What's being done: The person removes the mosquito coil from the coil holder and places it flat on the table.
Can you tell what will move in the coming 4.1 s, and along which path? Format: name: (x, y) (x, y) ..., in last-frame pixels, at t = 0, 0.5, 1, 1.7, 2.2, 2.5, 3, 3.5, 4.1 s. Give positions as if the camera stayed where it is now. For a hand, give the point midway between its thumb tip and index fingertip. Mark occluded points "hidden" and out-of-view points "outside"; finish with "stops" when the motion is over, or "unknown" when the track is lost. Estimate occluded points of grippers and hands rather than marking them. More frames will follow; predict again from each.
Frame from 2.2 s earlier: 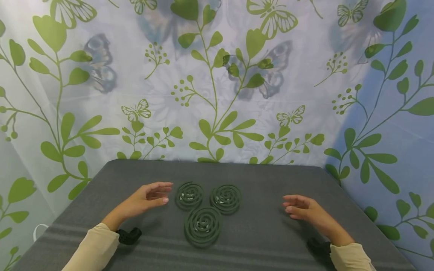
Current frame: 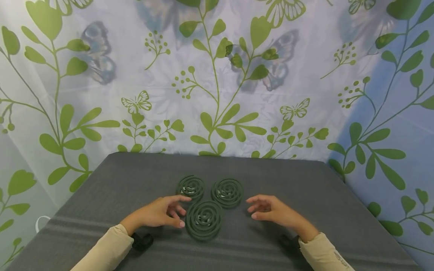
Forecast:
dark green spiral mosquito coil: (204, 218) (204, 218) (204, 218) (204, 218) (204, 218) (205, 218) (205, 217) (206, 209) (214, 205)
left hand: (190, 212) (192, 214) (193, 215) (193, 217) (194, 217) (193, 217) (194, 216) (195, 208) (203, 202)
right hand: (252, 210) (245, 212) (238, 212) (229, 215) (223, 215) (223, 215) (223, 215) (224, 209) (232, 203)

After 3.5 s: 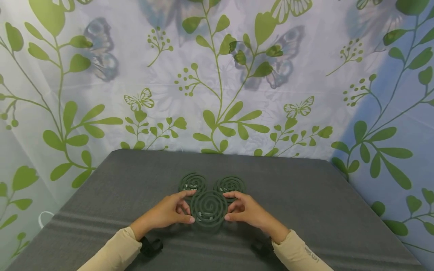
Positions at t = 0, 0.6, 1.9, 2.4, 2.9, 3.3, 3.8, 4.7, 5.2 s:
dark green spiral mosquito coil: (209, 207) (217, 204) (242, 195) (251, 193) (260, 191) (265, 189) (271, 188) (268, 191) (269, 192)
left hand: (198, 206) (205, 201) (232, 194) (242, 194) (252, 191) (258, 189) (263, 189) (261, 190) (262, 193)
right hand: (227, 207) (235, 201) (259, 195) (268, 192) (276, 190) (283, 188) (289, 188) (286, 192) (287, 193)

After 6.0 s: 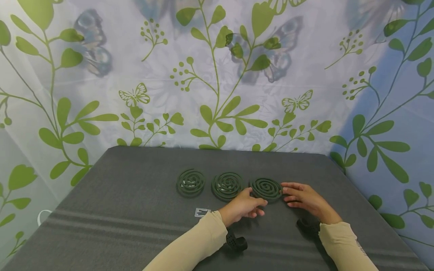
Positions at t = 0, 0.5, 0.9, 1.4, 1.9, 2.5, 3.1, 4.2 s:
left hand: (263, 197) (267, 198) (274, 196) (271, 193) (256, 188) (239, 188) (222, 179) (216, 181)
right hand: (287, 188) (288, 190) (288, 187) (282, 181) (274, 181) (263, 184) (255, 183) (245, 182)

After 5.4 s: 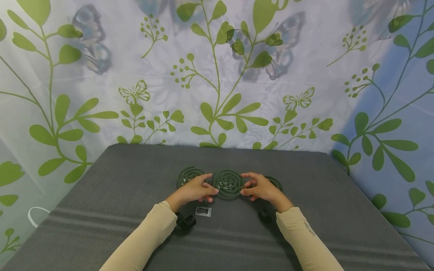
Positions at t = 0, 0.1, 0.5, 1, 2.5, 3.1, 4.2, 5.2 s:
dark green spiral mosquito coil: (228, 183) (228, 183) (228, 182) (229, 177) (236, 168) (248, 171) (268, 180) (285, 185)
left hand: (218, 183) (218, 183) (218, 183) (219, 179) (227, 167) (239, 171) (259, 179) (277, 183)
right hand: (243, 185) (243, 185) (244, 183) (244, 179) (254, 169) (266, 173) (287, 181) (303, 185)

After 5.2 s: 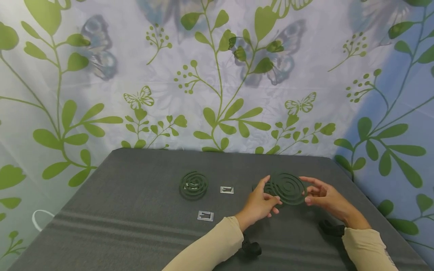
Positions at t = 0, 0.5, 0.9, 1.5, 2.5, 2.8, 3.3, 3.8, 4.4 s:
dark green spiral mosquito coil: (288, 189) (295, 191) (298, 192) (301, 191) (302, 193) stops
left hand: (279, 187) (286, 190) (289, 193) (295, 194) (298, 199) (298, 200) (301, 201) (303, 202) (298, 188)
right hand: (306, 189) (314, 192) (317, 194) (321, 194) (323, 195) (322, 196) (323, 199) (325, 194) (315, 188)

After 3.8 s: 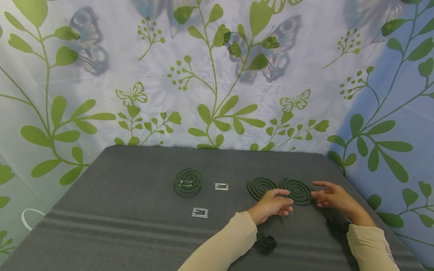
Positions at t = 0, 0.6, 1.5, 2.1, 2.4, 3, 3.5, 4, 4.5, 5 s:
left hand: (297, 198) (292, 185) (280, 181) (260, 182) (250, 181) (235, 183) (219, 184) (203, 180) (190, 171) (178, 168)
right hand: (318, 190) (309, 184) (295, 181) (281, 184) (276, 184) (266, 185) (253, 187) (243, 187) (230, 186) (219, 185)

